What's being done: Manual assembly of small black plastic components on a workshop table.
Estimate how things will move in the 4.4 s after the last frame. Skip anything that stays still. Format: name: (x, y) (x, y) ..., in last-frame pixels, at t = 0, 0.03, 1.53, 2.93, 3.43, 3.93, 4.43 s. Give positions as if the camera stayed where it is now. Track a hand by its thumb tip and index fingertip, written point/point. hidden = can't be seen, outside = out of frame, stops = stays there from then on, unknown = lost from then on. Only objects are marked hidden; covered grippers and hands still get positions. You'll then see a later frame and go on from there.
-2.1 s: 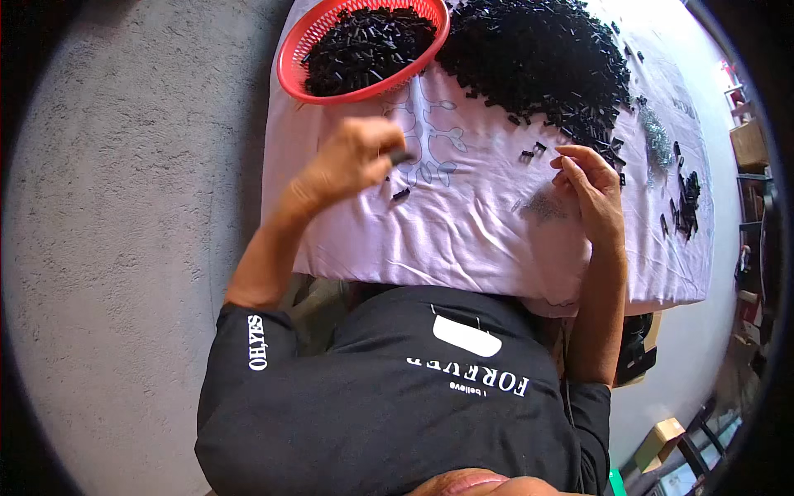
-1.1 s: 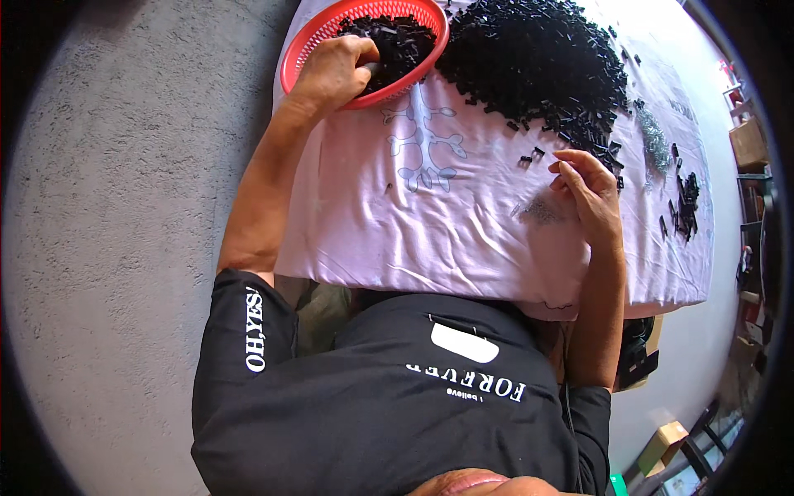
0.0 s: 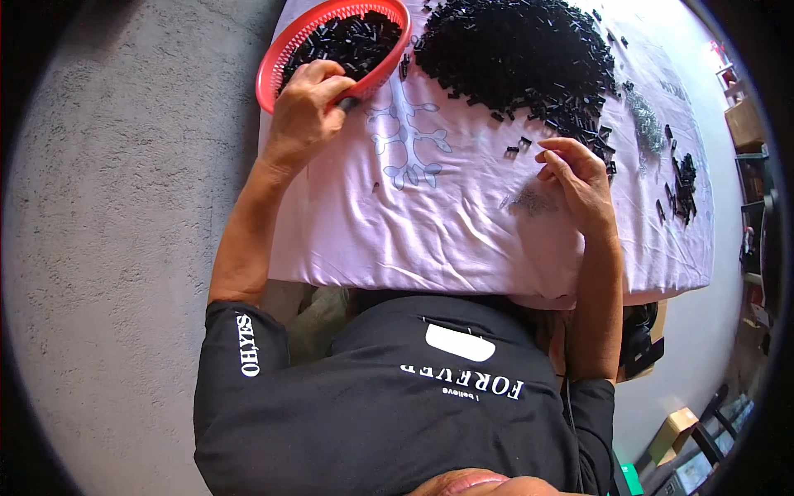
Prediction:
left hand: (341, 102)/(352, 84) (336, 105)/(346, 86) (440, 80)/(414, 42) (480, 36)/(472, 6) (554, 88)/(561, 67) (475, 118)/(493, 108) (491, 153)/(513, 144)
right hand: (547, 154)/(540, 144) (547, 154)/(540, 145) (545, 153)/(539, 145) (583, 140)/(577, 126) (588, 141)/(581, 126) (566, 145)/(566, 138) (548, 153)/(545, 140)

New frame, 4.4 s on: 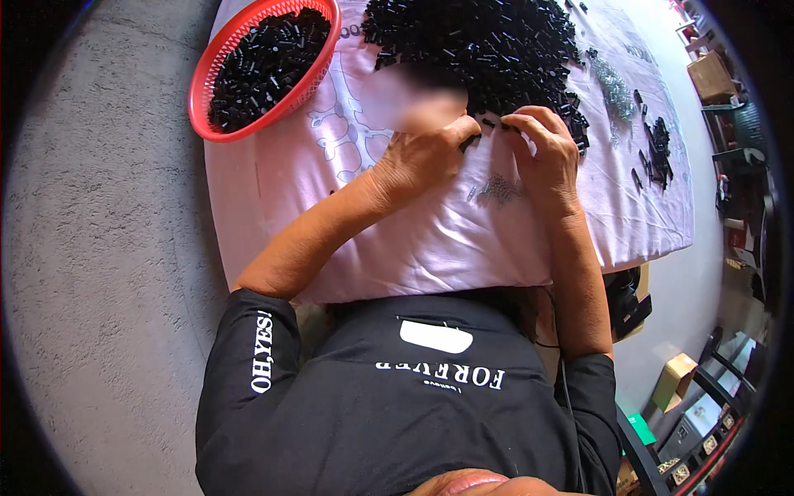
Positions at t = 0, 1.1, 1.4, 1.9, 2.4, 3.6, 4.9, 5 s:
small black plastic clip: (510, 128) (527, 123) (517, 129) (478, 205) (467, 201) (490, 155) (465, 182) (468, 179)
left hand: (452, 141)/(474, 129) (450, 187)/(473, 180) (452, 197)/(470, 184) (447, 161)/(454, 152) (443, 160)/(456, 148) (460, 160)/(472, 151) (453, 149)/(461, 138) (452, 149)/(461, 138)
right hand: (512, 132)/(508, 119) (533, 120)/(519, 112) (518, 131)/(509, 125) (505, 150)/(501, 142) (484, 202)/(477, 190) (496, 158)/(492, 154) (470, 193)/(476, 172) (473, 189)/(477, 169)

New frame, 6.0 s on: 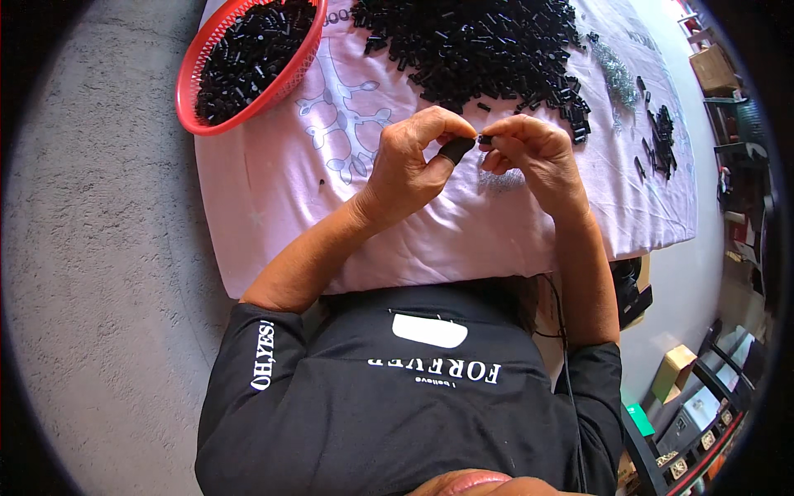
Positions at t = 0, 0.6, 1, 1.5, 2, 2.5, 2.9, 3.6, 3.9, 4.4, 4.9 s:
small black plastic clip: (485, 141) (485, 143) (491, 139) (501, 135) (490, 136) (486, 138) (485, 145) (493, 131) (493, 130) (492, 135) (487, 140)
left hand: (457, 146)/(470, 135) (455, 147)/(469, 134) (459, 154)/(474, 141) (460, 153)/(474, 141) (451, 148)/(471, 133) (451, 149)/(471, 133) (454, 152)/(472, 136) (440, 148)/(463, 130) (437, 149)/(466, 125) (454, 141)/(461, 127) (457, 142)/(470, 122)

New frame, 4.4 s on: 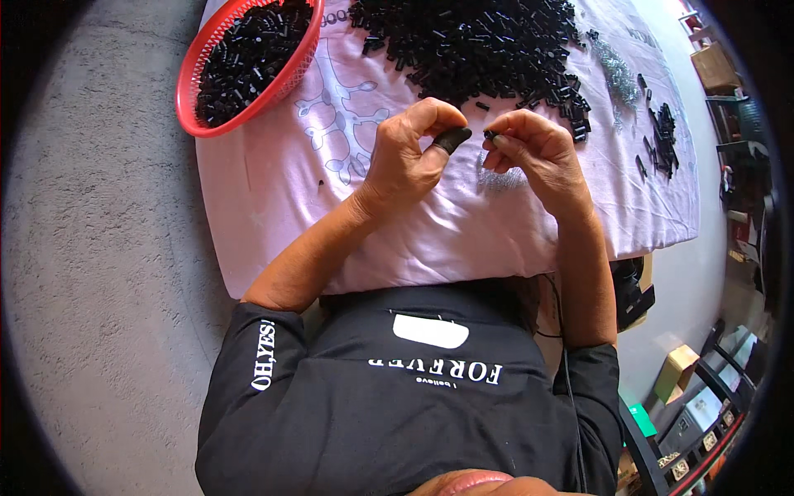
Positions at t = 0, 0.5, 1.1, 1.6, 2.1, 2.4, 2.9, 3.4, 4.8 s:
small black plastic clip: (490, 134) (485, 140) (486, 138) (487, 145) (487, 151) (487, 153) (484, 162) stops
left hand: (452, 141)/(459, 126) (455, 142)/(467, 121) (464, 153)/(473, 140) (458, 158)/(474, 147) (459, 166)/(475, 153) (456, 168)/(476, 152) (451, 170)/(492, 151) (472, 175)/(492, 148) (450, 168)/(486, 150)
right hand: (496, 139)/(487, 131) (492, 144)/(481, 135) (494, 140)/(483, 134) (494, 144)/(483, 141) (493, 148)/(489, 134) (493, 150)/(488, 131) (490, 160)/(481, 110) (495, 156)/(488, 123) (493, 157)/(487, 150)

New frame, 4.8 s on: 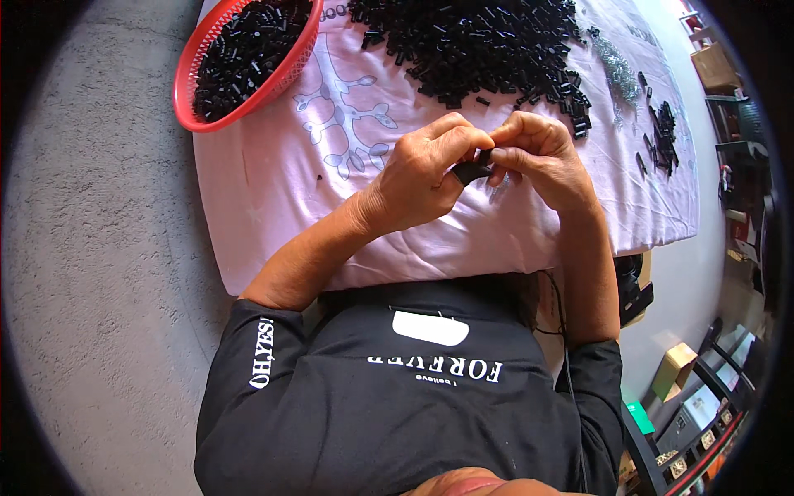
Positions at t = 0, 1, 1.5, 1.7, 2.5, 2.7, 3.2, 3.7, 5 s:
small black plastic clip: (485, 156) (341, 132) stops
left hand: (451, 162)/(488, 145) (342, 72)/(356, 50) (378, 95)/(391, 79) (350, 117)/(354, 107) (445, 124)/(458, 108) (439, 128)/(453, 114) (442, 117)/(464, 93) (451, 127)/(466, 114) (452, 138)/(464, 126)
right hand: (494, 151)/(489, 145) (515, 110)/(510, 104) (512, 111)/(508, 107) (508, 113)/(505, 109) (499, 118)/(489, 101) (496, 120)/(488, 107) (503, 123)/(500, 115) (507, 124)/(504, 117) (499, 135)/(494, 121)

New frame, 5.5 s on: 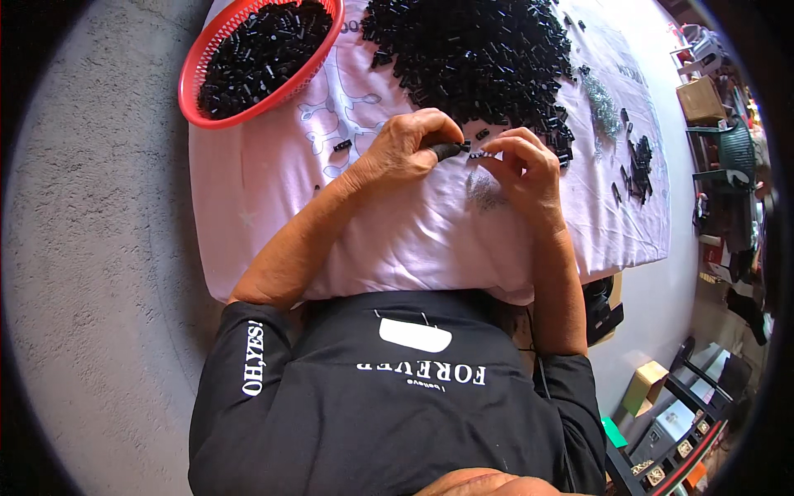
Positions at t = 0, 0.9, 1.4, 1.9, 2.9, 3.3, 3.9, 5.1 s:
small black plastic piece: (479, 155) (508, 141) (498, 147) (489, 158) (491, 159) (485, 159) (486, 156) (489, 152)
left hand: (431, 153)/(457, 141) (457, 175)/(473, 170) (456, 171)/(474, 162) (458, 169)/(475, 162) (467, 168)/(478, 162) (463, 171)/(474, 157) (462, 163)/(474, 154) (456, 165)/(478, 150)
right hand: (482, 164)/(488, 147) (517, 137)/(503, 134) (505, 148)/(496, 136) (497, 154)/(487, 150) (488, 168)/(486, 151) (488, 168)/(485, 150) (490, 168)/(487, 148) (492, 164)/(490, 145)

